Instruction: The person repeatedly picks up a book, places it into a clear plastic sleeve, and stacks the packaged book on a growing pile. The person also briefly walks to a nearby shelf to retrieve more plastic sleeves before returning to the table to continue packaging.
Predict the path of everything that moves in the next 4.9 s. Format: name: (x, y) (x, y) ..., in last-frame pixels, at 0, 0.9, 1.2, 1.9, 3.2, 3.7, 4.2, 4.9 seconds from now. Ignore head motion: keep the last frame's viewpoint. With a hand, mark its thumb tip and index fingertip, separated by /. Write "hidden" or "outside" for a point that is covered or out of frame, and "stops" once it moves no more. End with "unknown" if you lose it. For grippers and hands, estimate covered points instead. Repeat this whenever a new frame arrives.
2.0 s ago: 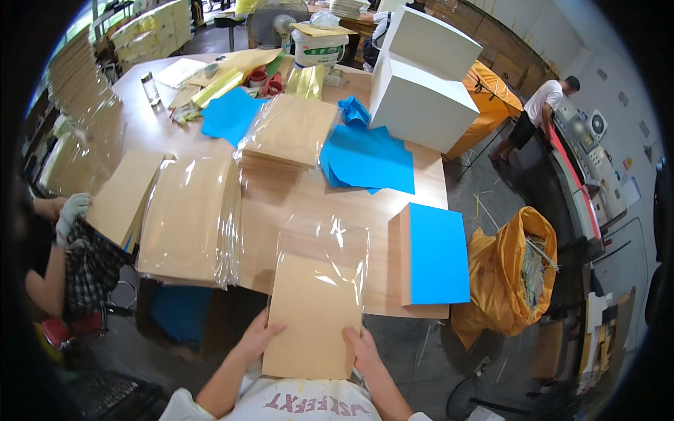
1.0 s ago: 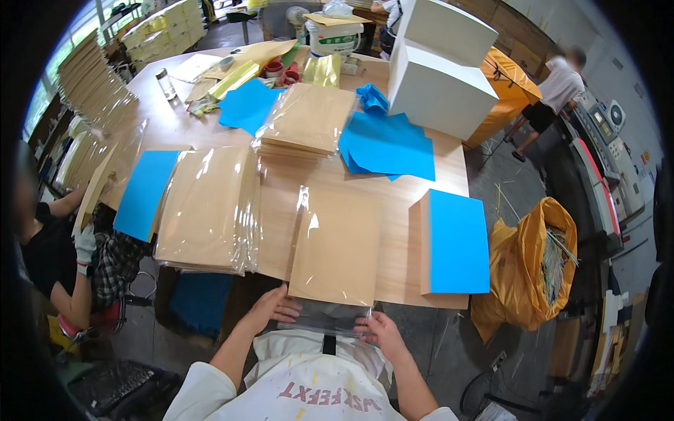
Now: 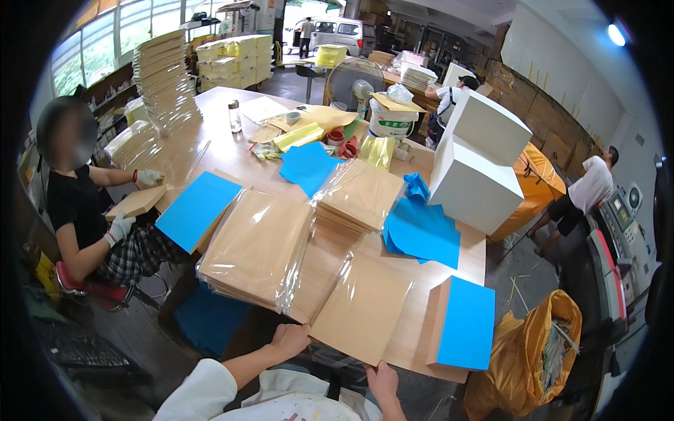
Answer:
tan kraft paper book: (361, 309) (365, 308) (365, 308) (365, 308) (356, 323) (353, 323) (368, 314) (269, 242)
clear plastic sleeve: (358, 315) (359, 315) (357, 314) (361, 317) (355, 323) (352, 323) (369, 314) (270, 242)
left hand: (311, 339)/(307, 334) (363, 389)/(363, 384) (363, 392)/(361, 390) (264, 344)/(265, 330) (299, 331)/(296, 338) (298, 326)/(305, 334) (338, 332)/(322, 331) (221, 253)/(216, 254)
right hand: (365, 367)/(373, 367) (370, 387)/(358, 387) (377, 373)/(361, 378) (377, 382)/(385, 368) (382, 367)/(371, 377) (378, 364)/(359, 367) (384, 354)/(370, 361) (291, 283)/(306, 299)

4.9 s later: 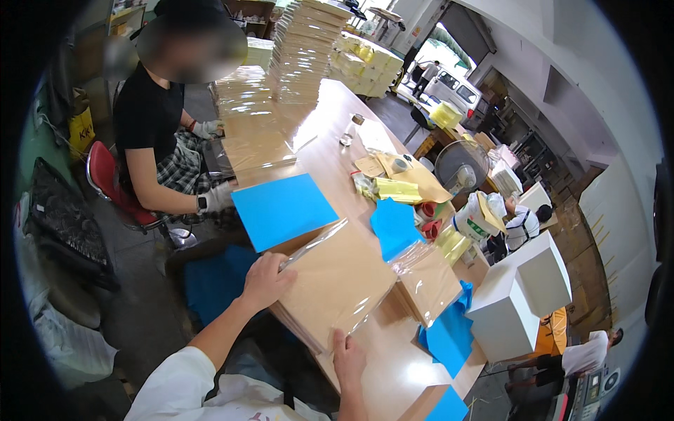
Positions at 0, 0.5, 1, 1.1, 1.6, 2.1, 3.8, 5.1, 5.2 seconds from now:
tan kraft paper book: (335, 282) (313, 283) stops
clear plastic sleeve: (335, 282) (312, 283) stops
left hand: (292, 272)/(283, 267) (245, 277)/(240, 271) (184, 399)/(187, 399) (196, 413)/(199, 412) outside outside unknown
right hand: (339, 332)/(338, 347) (340, 375)/(338, 383) (297, 343)/(305, 346) (276, 335)/(286, 337) (135, 336)/(138, 334) (90, 341)/(96, 339) unknown

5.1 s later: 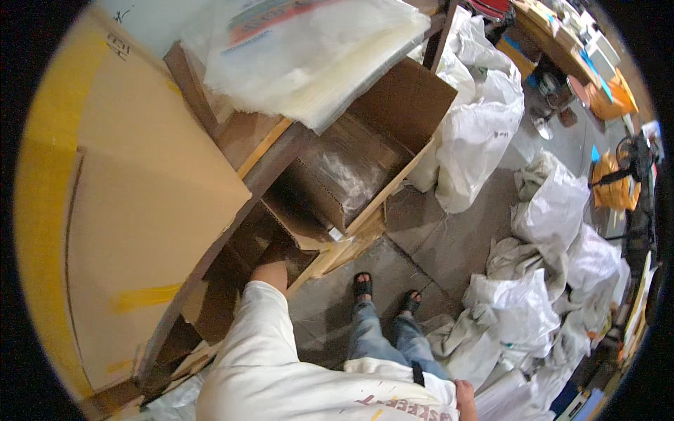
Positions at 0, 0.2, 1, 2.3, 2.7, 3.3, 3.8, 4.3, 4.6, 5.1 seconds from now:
bundle of clear plastic sleeves: hidden hidden hidden (236, 265) (454, 330) (573, 243) (584, 160) (591, 121) (602, 122) (611, 114)
left hand: (292, 235)/(288, 234) (292, 237)/(288, 234) (292, 240)/(288, 237) (224, 264)/(219, 253) (450, 304)/(442, 305) (572, 236)/(563, 236) (582, 146)/(577, 144) (578, 73)/(578, 68) (537, 87)/(534, 87) (498, 88)/(499, 92)
right hand: (457, 382)/(454, 385) (443, 389)/(441, 392) (440, 380)/(439, 381) (445, 351)/(444, 352) (502, 309)/(505, 299) (574, 251)/(575, 249) (590, 169)/(588, 174) (593, 122)/(592, 127) (604, 122)/(602, 126) (618, 110)/(618, 115)

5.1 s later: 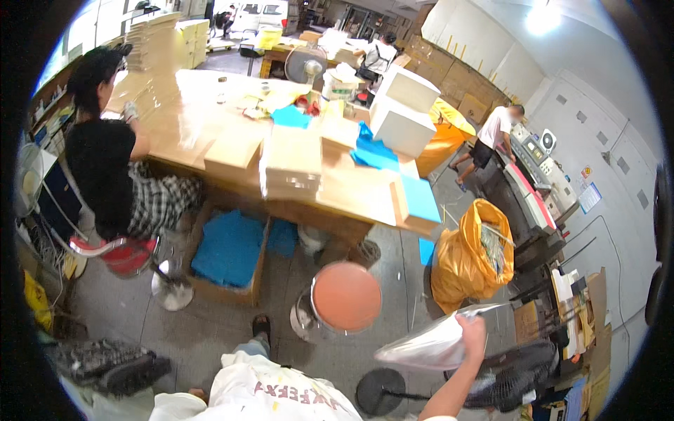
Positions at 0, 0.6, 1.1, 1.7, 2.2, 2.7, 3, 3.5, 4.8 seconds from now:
bundle of clear plastic sleeves: (434, 342) (366, 200) (355, 199) (350, 200) (345, 199) (347, 199) (345, 195) (348, 206) (359, 181)
thin bundle of clear plastic sleeves: hidden hidden hidden hidden hidden (371, 182) (358, 184) (353, 203) (321, 116)
left hand: (205, 385)/(209, 389) (262, 257)/(263, 257) (297, 225)/(300, 227) (347, 218)/(346, 218) (358, 225)/(351, 227) (355, 210)/(350, 210) (362, 205)/(362, 203) (374, 221)/(373, 217) (298, 145)/(298, 142)
right hand: (456, 316)/(458, 321) (343, 207)/(342, 209) (330, 200)/(338, 208) (371, 235)/(370, 238) (360, 228)/(355, 228) (364, 228)/(361, 232) (373, 226)/(371, 229) (375, 213)/(373, 215) (337, 142)/(334, 138)

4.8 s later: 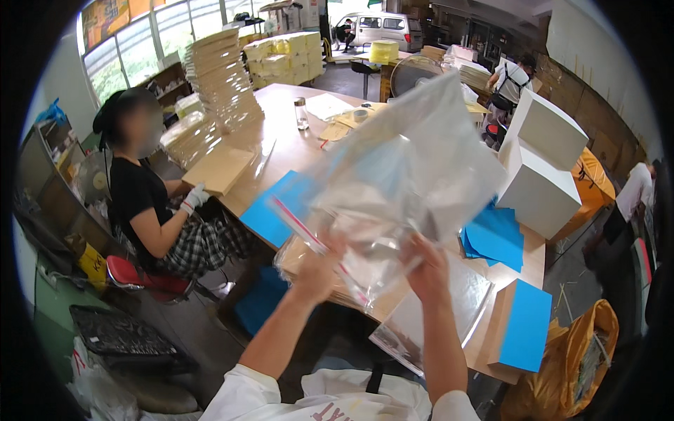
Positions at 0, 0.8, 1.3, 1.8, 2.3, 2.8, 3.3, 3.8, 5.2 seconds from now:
bundle of clear plastic sleeves: (448, 316) (448, 316) (448, 316) (448, 316) (455, 311) (456, 302) (460, 307) (453, 303) (442, 307)
thin bundle of clear plastic sleeves: (392, 187) (241, 172) (271, 206) (282, 205) stops
blue paper sheet: (526, 325) (526, 325) (526, 325) (526, 325) (526, 325) (526, 325) (527, 325) (526, 324) (505, 230)
left hand: (337, 242)/(343, 233) (230, 227)/(254, 214) (248, 231)/(248, 225) (234, 230)/(237, 227) (380, 331)/(384, 337) (380, 319)/(375, 320) (422, 355)/(425, 348) (435, 367)/(438, 358) (371, 371)/(371, 365)
right hand: (416, 239)/(414, 229) (251, 205)/(248, 201) (297, 241)/(307, 222) (459, 391)/(460, 390) (451, 359)/(448, 362) (455, 354)/(452, 356) (499, 358)/(511, 350) (505, 352)/(516, 344) (504, 258)/(508, 259)

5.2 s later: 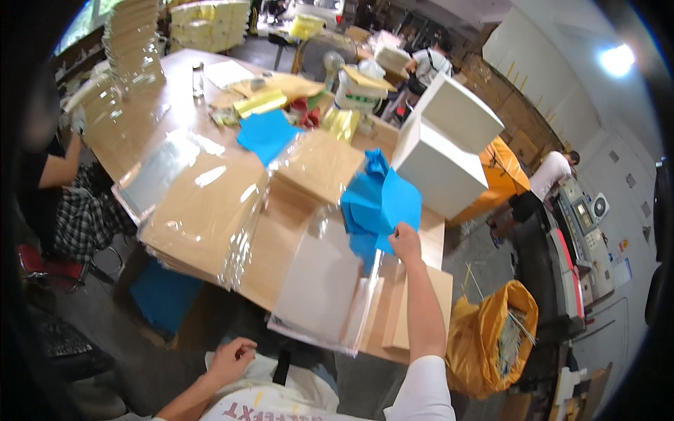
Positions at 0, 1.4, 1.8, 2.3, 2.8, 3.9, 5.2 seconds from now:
blue paper sheet: (395, 205) (374, 214) stops
left hand: (254, 355)/(254, 348) (328, 363)/(331, 358) (335, 371)/(337, 366) (334, 368)/(336, 363) (347, 364)/(351, 357) (396, 372)/(398, 341) (390, 365)/(392, 342)
right hand: (394, 235)/(398, 235) (407, 332)/(416, 331) (396, 334)/(411, 329) (397, 334)/(411, 329) (402, 333)/(415, 326) stops

